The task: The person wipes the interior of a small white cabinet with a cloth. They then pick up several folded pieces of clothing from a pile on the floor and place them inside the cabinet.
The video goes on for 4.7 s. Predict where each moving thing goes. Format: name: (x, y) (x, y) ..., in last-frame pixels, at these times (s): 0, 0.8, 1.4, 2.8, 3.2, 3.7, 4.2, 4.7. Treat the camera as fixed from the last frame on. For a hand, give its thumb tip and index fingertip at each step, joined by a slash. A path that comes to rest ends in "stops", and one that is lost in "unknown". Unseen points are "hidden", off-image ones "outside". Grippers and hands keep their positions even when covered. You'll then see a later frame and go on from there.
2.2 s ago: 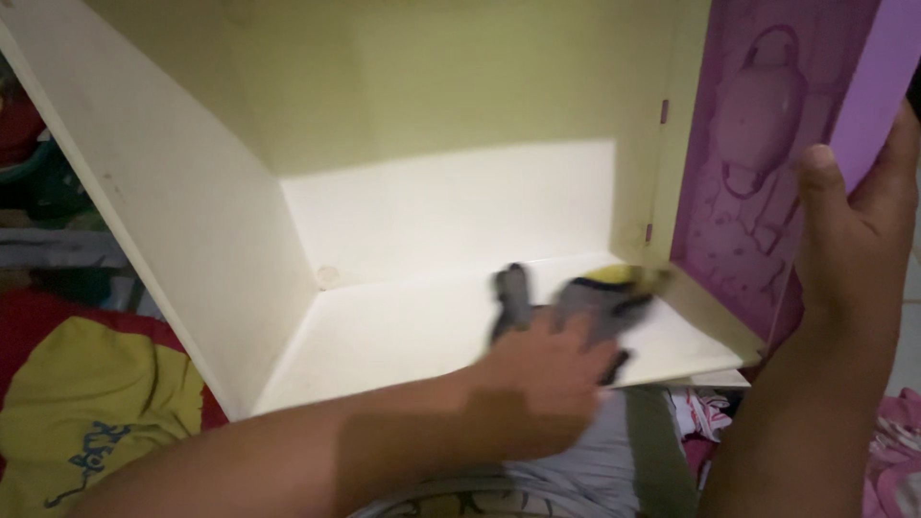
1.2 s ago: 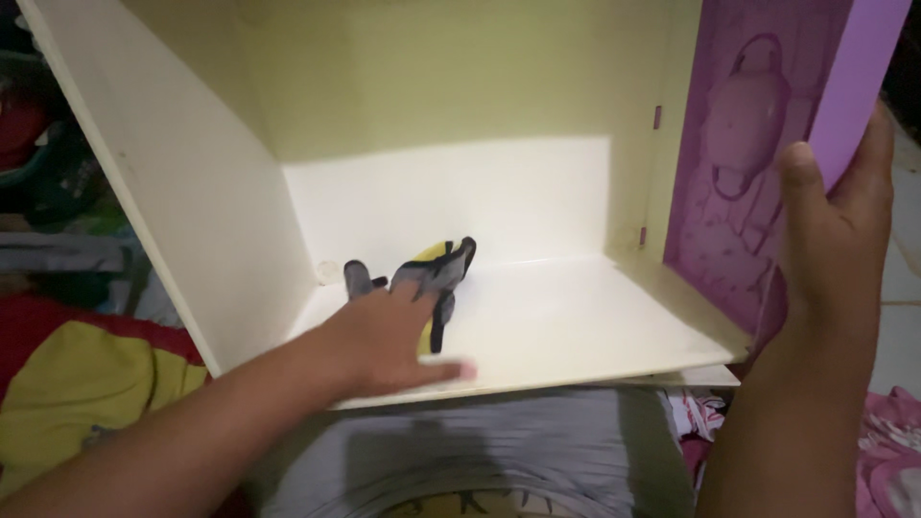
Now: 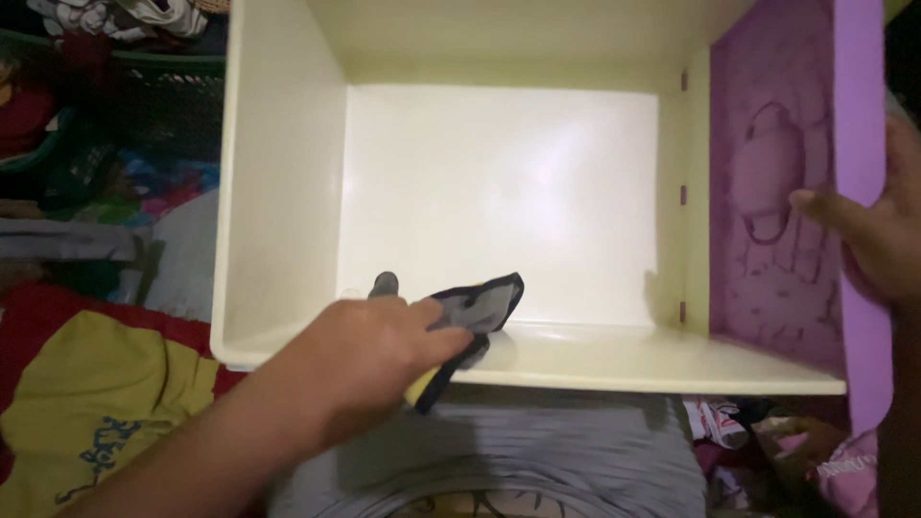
cream plastic drawer with purple front: (525, 194) (527, 177) (530, 196) (505, 183) (494, 188) (480, 177) stops
gray and yellow cloth: (455, 322) (463, 302) (478, 312) (384, 148) (390, 203) (407, 192) (423, 178) (457, 180)
left hand: (409, 377)/(454, 349) (385, 339)/(458, 315) (419, 358)/(466, 334) (280, 112)/(299, 35) (247, 111)/(244, 124) (247, 121)/(249, 123) (251, 121)/(257, 126) (255, 125)/(259, 134)
right hand: (794, 194)/(816, 111) (787, 162)/(791, 107) (787, 170)/(797, 122) (448, 183)/(427, 110) (436, 216)/(382, 157) (421, 252)/(403, 245) (436, 260)/(403, 189) (470, 212)/(451, 175)

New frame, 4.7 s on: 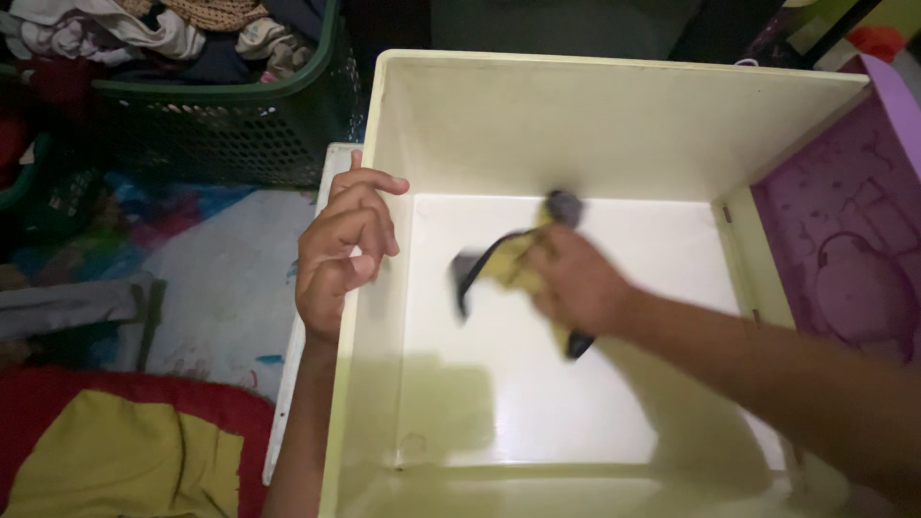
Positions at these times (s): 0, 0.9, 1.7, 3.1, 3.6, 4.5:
gray and yellow cloth: (524, 265) (449, 330) (575, 216) (707, 295) (488, 338) (484, 374)
right hand: (537, 299)/(518, 260) (488, 344)/(467, 339) (581, 241)/(573, 217) (663, 292)/(639, 277) (530, 353)/(489, 345) (530, 386)/(510, 378)

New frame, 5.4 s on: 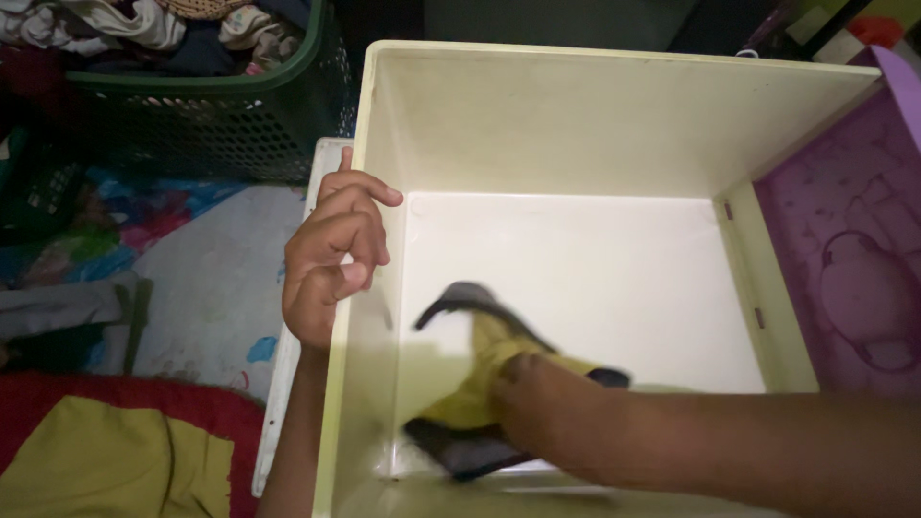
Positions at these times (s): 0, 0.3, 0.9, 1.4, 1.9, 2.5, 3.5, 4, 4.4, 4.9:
cream plastic drawer with purple front: (596, 302) (597, 308) (596, 309) (594, 297) (579, 287) (593, 284) (586, 287) (576, 287) (576, 288) (575, 294)
gray and yellow cloth: (486, 381) (441, 408) (446, 282) (437, 220) (672, 212) (452, 273) (505, 247) (646, 347) (577, 232) (519, 422)
left hand: (355, 275)/(353, 271) (357, 280)/(355, 271) (366, 288)/(362, 281) (370, 286)/(358, 281) (362, 280)/(353, 281) (377, 276)/(366, 283) (375, 279)/(358, 287) (362, 281)/(352, 285) (370, 284)/(355, 282) (365, 284)/(352, 291)
right hand: (547, 433)/(544, 426) (509, 476)/(466, 467) (505, 345)/(452, 308) (464, 256)/(464, 241) (710, 249)/(666, 200) (459, 310)/(436, 283) (521, 274)/(501, 237) (652, 355)/(625, 347) (599, 243)/(570, 215) (578, 469)/(527, 442)

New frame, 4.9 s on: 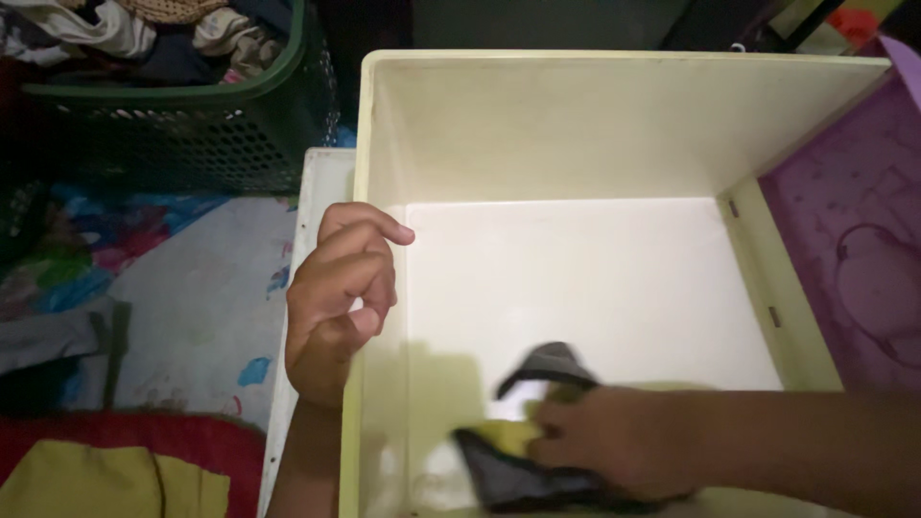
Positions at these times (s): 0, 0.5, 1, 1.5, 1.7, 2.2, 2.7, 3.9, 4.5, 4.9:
gray and yellow cloth: (532, 439) (698, 274) (494, 244) (453, 380) (451, 426) (545, 232) (663, 231) (460, 371) (646, 261) (737, 406)
right hand: (595, 486)/(542, 460) (710, 301)/(690, 240) (539, 272)/(486, 230) (479, 430)/(460, 420) (493, 481)/(463, 475) (577, 251)/(561, 224) (672, 237)/(675, 227) (477, 387)/(433, 380) (661, 270)/(630, 213) (729, 388)/(716, 327)

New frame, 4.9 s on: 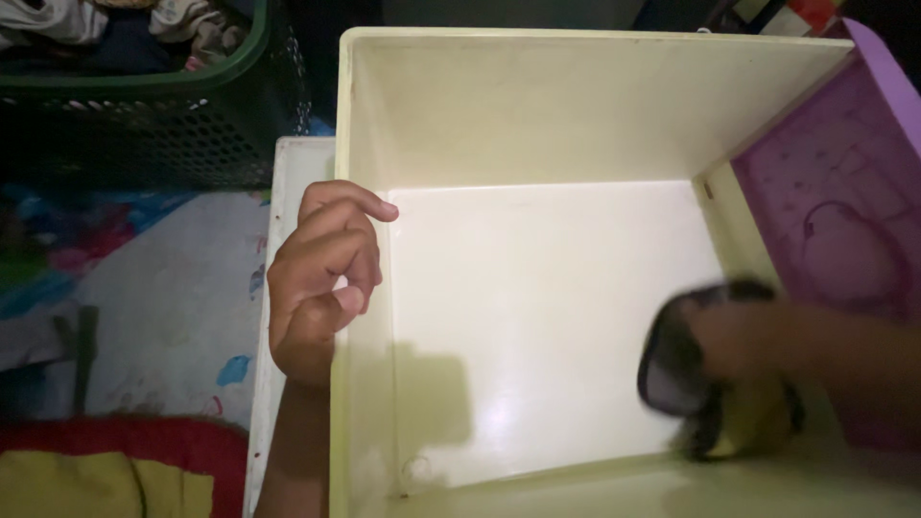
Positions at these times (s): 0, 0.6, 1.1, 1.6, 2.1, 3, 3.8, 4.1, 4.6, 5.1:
cream plastic drawer with purple front: (578, 299) (577, 303) (575, 292) (583, 292) (581, 295) (590, 281) (600, 291) (596, 291) (588, 297) (581, 326)
gray and yellow cloth: (714, 374) (509, 401) (624, 202) (448, 413) (438, 231) (667, 209) (457, 382) (553, 218) (448, 361) (425, 491)
left hand: (353, 305)/(348, 300) (349, 312)/(344, 303) (345, 303)/(336, 311) (366, 290)/(345, 309) (362, 295)/(338, 311) (362, 275)/(349, 312) (370, 294)/(350, 311) (367, 292)/(348, 313) (341, 306)/(335, 311) (329, 316)/(328, 313)
right hand: (706, 358)/(694, 299) (596, 400)/(523, 423) (643, 249)/(646, 223) (499, 452)/(459, 450) (494, 269)/(450, 225) (694, 249)/(685, 234) (484, 425)/(465, 388) (565, 263)/(549, 225) (446, 414)/(416, 403) outside/(394, 510)

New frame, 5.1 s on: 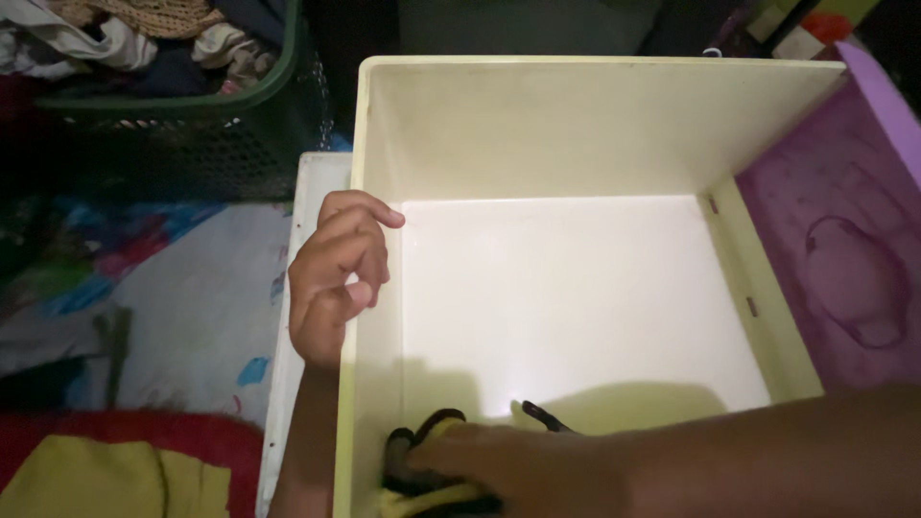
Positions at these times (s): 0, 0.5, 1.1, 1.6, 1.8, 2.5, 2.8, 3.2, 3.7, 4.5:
cream plastic drawer with purple front: (584, 311) (587, 349) (612, 336) (634, 340) (639, 331) (650, 343) (654, 342) (654, 347) (649, 345) (645, 345)
gray and yellow cloth: (443, 463) (658, 456) (548, 461) (582, 460) (754, 429) (692, 445) (509, 457) outside (609, 441) (780, 449)
right hand: outside/(414, 483) (697, 510)/(669, 479) outside/(506, 444) outside/(566, 495) outside/(729, 473) outside/(639, 456) outside/(444, 503) outside (635, 511)/(628, 499) outside/(779, 458)

